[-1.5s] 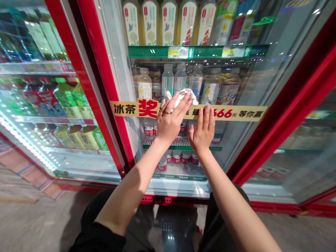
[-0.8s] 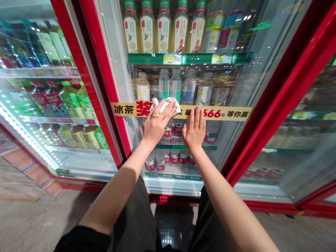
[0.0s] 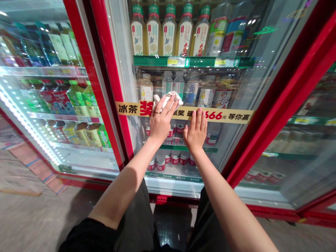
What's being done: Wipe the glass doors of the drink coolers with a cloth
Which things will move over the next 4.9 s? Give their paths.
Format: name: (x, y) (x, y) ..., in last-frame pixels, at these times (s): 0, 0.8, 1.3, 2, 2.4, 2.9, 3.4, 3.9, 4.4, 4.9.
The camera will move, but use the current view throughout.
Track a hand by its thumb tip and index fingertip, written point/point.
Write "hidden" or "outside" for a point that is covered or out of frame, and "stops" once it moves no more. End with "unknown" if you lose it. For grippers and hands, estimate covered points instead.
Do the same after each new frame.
crumpled white cloth: (169, 100) (166, 106) (163, 104) (159, 99) (164, 109) (159, 107) (159, 106) (150, 101) (150, 102) (145, 106)
left hand: (167, 114)/(178, 99) (163, 116)/(177, 105) (160, 115)/(173, 103) (157, 113)/(170, 97) (160, 119)/(174, 108) (156, 118)/(170, 106) (156, 117)/(171, 105) (147, 114)/(161, 98) (146, 114)/(161, 102) (141, 117)/(154, 105)

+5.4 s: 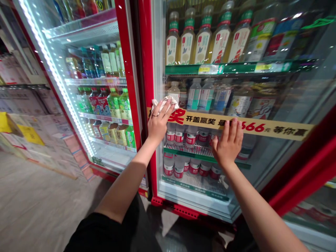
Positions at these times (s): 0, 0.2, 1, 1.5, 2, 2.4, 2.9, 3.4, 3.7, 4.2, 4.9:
crumpled white cloth: (165, 105) (160, 113) (155, 110) (159, 117) (165, 121) (171, 118) (176, 120) (182, 120) (184, 115) (186, 116) (195, 121)
left hand: (162, 118)/(175, 104) (160, 124)/(168, 109) (155, 121)/(163, 108) (159, 128)/(166, 116) (164, 131)/(173, 120) (168, 128)/(180, 117) (174, 130)/(185, 118) (181, 131)/(193, 119) (181, 127)/(195, 114) (185, 128)/(200, 116) (193, 133)/(207, 121)
right hand: (214, 138)/(226, 122) (213, 137)/(226, 122) (214, 138)/(227, 122) (208, 140)/(210, 129) (207, 140)/(208, 128) (207, 140)/(208, 128) (208, 140)/(208, 128) (208, 140)/(208, 128) (208, 140)/(208, 128) (208, 140)/(208, 128) (227, 142)/(230, 129)

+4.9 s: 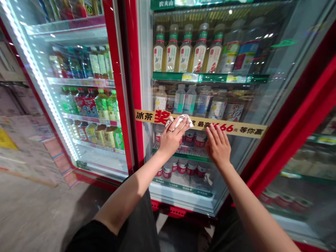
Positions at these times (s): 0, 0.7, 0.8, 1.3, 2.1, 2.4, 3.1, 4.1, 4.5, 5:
crumpled white cloth: (180, 122) (183, 117) (182, 121) (189, 120) (198, 119) (201, 124) (210, 123) (229, 125) (242, 122) (252, 125)
left hand: (178, 133)/(189, 122) (180, 129)/(193, 118) (180, 132)/(191, 121) (186, 133)/(200, 119) (191, 132)/(209, 119) (196, 136)/(212, 126) (204, 135)/(221, 125) (226, 137)/(241, 128) (237, 136)/(255, 126) (249, 136)/(266, 127)
right hand: (207, 141)/(207, 128) (207, 141)/(210, 128) (207, 141)/(210, 129) (208, 142)/(210, 130) (212, 142)/(213, 131) (224, 143)/(230, 131) (230, 148)/(235, 137) (243, 155)/(244, 143) (249, 155)/(262, 144) (246, 156)/(264, 146)

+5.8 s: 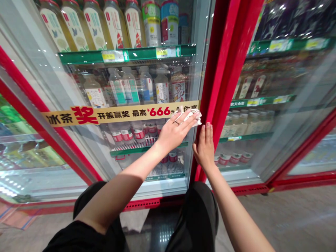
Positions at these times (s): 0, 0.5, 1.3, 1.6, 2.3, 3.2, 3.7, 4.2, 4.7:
crumpled white cloth: (189, 117) (181, 120) (175, 125) (170, 121) (159, 123) (142, 124) (130, 123) (116, 122) (112, 124)
left hand: (187, 129)/(200, 119) (181, 132)/(192, 122) (173, 135)/(186, 127) (170, 132)/(179, 123) (157, 133)/(170, 124) (142, 133)/(151, 124) (128, 134)/(139, 124) (116, 135)/(126, 123) (113, 136)/(120, 124)
right hand: (196, 142)/(203, 127) (198, 142)/(204, 126) (192, 144)/(198, 128) (183, 144)/(186, 128) (181, 144)/(185, 127) (164, 141)/(161, 123) (154, 139)/(148, 121) (141, 141)/(134, 122) (144, 140)/(135, 122)

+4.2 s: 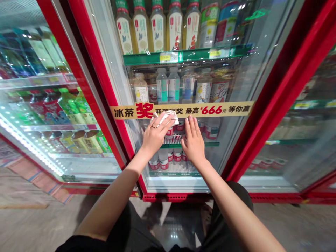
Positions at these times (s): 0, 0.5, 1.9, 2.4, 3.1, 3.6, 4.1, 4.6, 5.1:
crumpled white cloth: (166, 118) (162, 119) (143, 119) (132, 122) (122, 121) (125, 128) (123, 124) (125, 126) (127, 125)
left hand: (164, 129)/(177, 119) (160, 131)/(172, 119) (143, 130)/(152, 119) (132, 132)/(140, 120) (124, 133)/(125, 121) (127, 136)/(110, 122) (128, 139)/(120, 127) (129, 147)/(124, 134) (131, 149)/(124, 136)
right hand: (184, 136)/(188, 119) (186, 136)/(188, 119) (162, 138)/(153, 118) (157, 138)/(149, 120) (138, 137)/(127, 120) (131, 127)/(126, 124) (129, 131)/(116, 122) (131, 133)/(116, 126) (131, 133)/(117, 122)

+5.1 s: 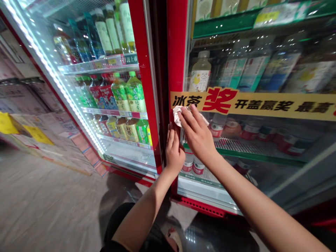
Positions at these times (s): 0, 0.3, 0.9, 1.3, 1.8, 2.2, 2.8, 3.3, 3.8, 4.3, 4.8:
crumpled white cloth: (185, 117) (189, 124) (197, 119) (203, 123) (213, 121) (216, 124) (230, 122) (231, 124) (249, 126) (244, 133) (253, 136)
left hand: (176, 146)/(175, 130) (177, 143)/(177, 127) (178, 144)/(179, 128) (184, 147)/(193, 133) (190, 149)/(197, 137) (194, 152)/(203, 141) (198, 152)/(210, 141) (204, 152)/(213, 143) (213, 151)/(217, 137) (213, 150)/(215, 136) (212, 149)/(214, 135)
right hand: (185, 128)/(176, 112) (191, 133)/(181, 121) (197, 129)/(190, 115) (203, 132)/(195, 120) (212, 132)/(205, 118) (215, 135)/(209, 122) (230, 134)/(226, 118) (232, 136)/(226, 120) (245, 137)/(244, 123) (243, 142)/(236, 130) (253, 146)/(239, 131)

